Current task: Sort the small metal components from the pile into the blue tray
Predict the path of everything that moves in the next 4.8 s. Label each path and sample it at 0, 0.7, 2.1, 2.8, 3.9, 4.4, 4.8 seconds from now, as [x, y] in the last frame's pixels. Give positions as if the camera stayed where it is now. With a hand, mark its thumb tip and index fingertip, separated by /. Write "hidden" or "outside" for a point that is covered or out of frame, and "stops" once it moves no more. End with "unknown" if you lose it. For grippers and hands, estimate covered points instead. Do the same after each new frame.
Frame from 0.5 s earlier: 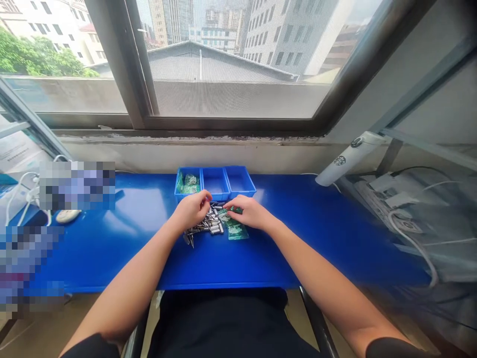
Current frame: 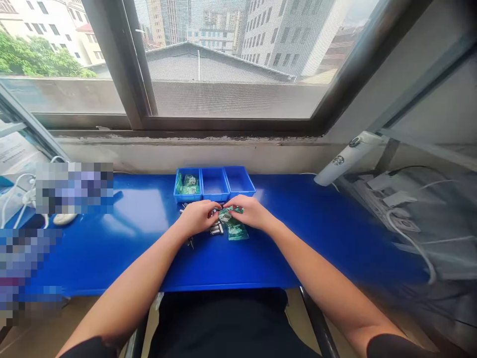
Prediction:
small green plastic bag: [224, 214] [226, 213] [218, 201] [220, 195] stops
left hand: [216, 214]/[222, 210] [218, 213]/[223, 209] [212, 199]/[211, 200] stops
right hand: [230, 211]/[224, 208] [235, 211]/[227, 206] [229, 201]/[223, 198] [233, 201]/[225, 200] [230, 198]/[228, 198] [233, 194]/[228, 195] [230, 198]/[231, 196]

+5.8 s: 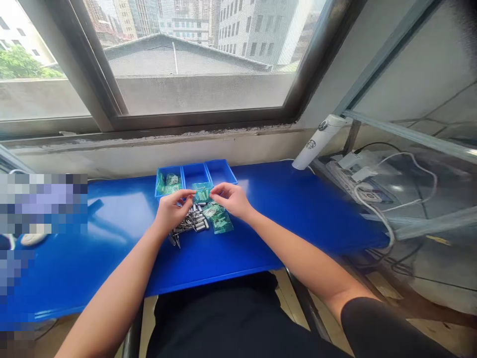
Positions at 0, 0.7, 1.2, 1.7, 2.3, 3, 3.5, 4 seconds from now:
small green plastic bag: [202, 192] [201, 197] [201, 203] [202, 192] [201, 202] [190, 191] [164, 169] [173, 182]
left hand: [191, 198]/[196, 194] [193, 197]/[195, 192] [196, 199]/[196, 186] [195, 199]/[194, 184] [194, 198]/[196, 192] [184, 189]/[183, 190] [159, 164]/[157, 166] [171, 177]/[167, 177]

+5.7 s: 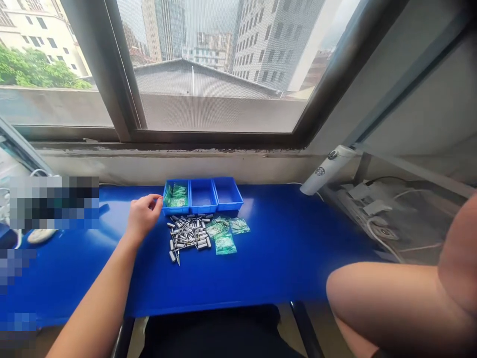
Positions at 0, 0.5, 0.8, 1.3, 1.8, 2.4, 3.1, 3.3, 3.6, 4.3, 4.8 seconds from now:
small green plastic bag: [225, 244] [225, 244] [225, 244] [225, 242] [215, 225] [208, 221] [206, 224] [208, 220] [205, 210] [205, 217] [206, 217]
left hand: [161, 200]/[162, 201] [163, 201]/[165, 198] [169, 203]/[170, 197] [163, 201]/[167, 198] [168, 203]/[171, 200] [192, 221]/[193, 216] [200, 223]/[201, 223] [205, 220]/[205, 223] [200, 211]/[199, 216] stops

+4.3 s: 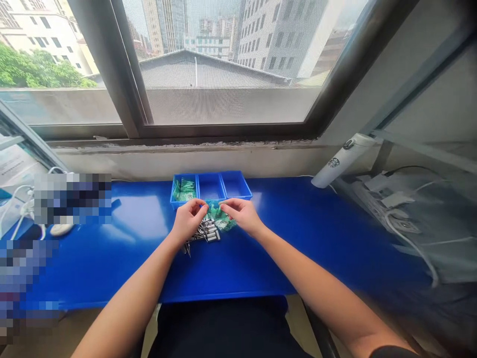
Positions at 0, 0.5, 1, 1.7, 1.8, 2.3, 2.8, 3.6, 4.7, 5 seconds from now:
left hand: [207, 207]/[206, 210] [208, 208]/[206, 212] [208, 207]/[209, 208] [204, 205]/[206, 204] [204, 206]/[206, 204] [207, 209]/[206, 207] [206, 206]/[207, 205] [207, 207]/[204, 198] [209, 208]/[210, 211] [210, 209]/[210, 211]
right hand: [219, 207]/[219, 207] [221, 204]/[222, 208] [223, 202]/[223, 206] [221, 205]/[222, 205] [220, 207]/[221, 201] [222, 204]/[221, 206] [223, 203]/[219, 203] [222, 205]/[226, 198] [218, 209]/[219, 207] [219, 209]/[220, 207]

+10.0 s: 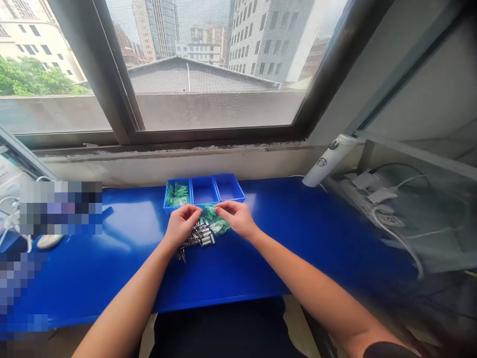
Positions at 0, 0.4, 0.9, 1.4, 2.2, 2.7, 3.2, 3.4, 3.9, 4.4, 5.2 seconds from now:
small green plastic bag: [209, 214] [208, 216] [207, 219] [192, 200] [171, 190] [177, 192] [178, 192] [181, 196] stops
left hand: [203, 212]/[201, 216] [203, 211]/[201, 214] [205, 214]/[203, 217] [183, 201]/[181, 204] [163, 189]/[162, 192] [170, 188]/[168, 191] [171, 188]/[169, 190] [176, 183]/[169, 188] [171, 185]/[168, 185] [183, 191]/[181, 196] [182, 194]/[184, 196]
right hand: [214, 211]/[213, 211] [213, 213]/[213, 212] [211, 215]/[212, 215] [213, 211]/[211, 208] [215, 211]/[213, 212] [215, 212]/[212, 214] [214, 213]/[212, 214] [214, 213]/[212, 214] [214, 216]/[210, 216] [214, 217]/[210, 218] [212, 228]/[207, 225]

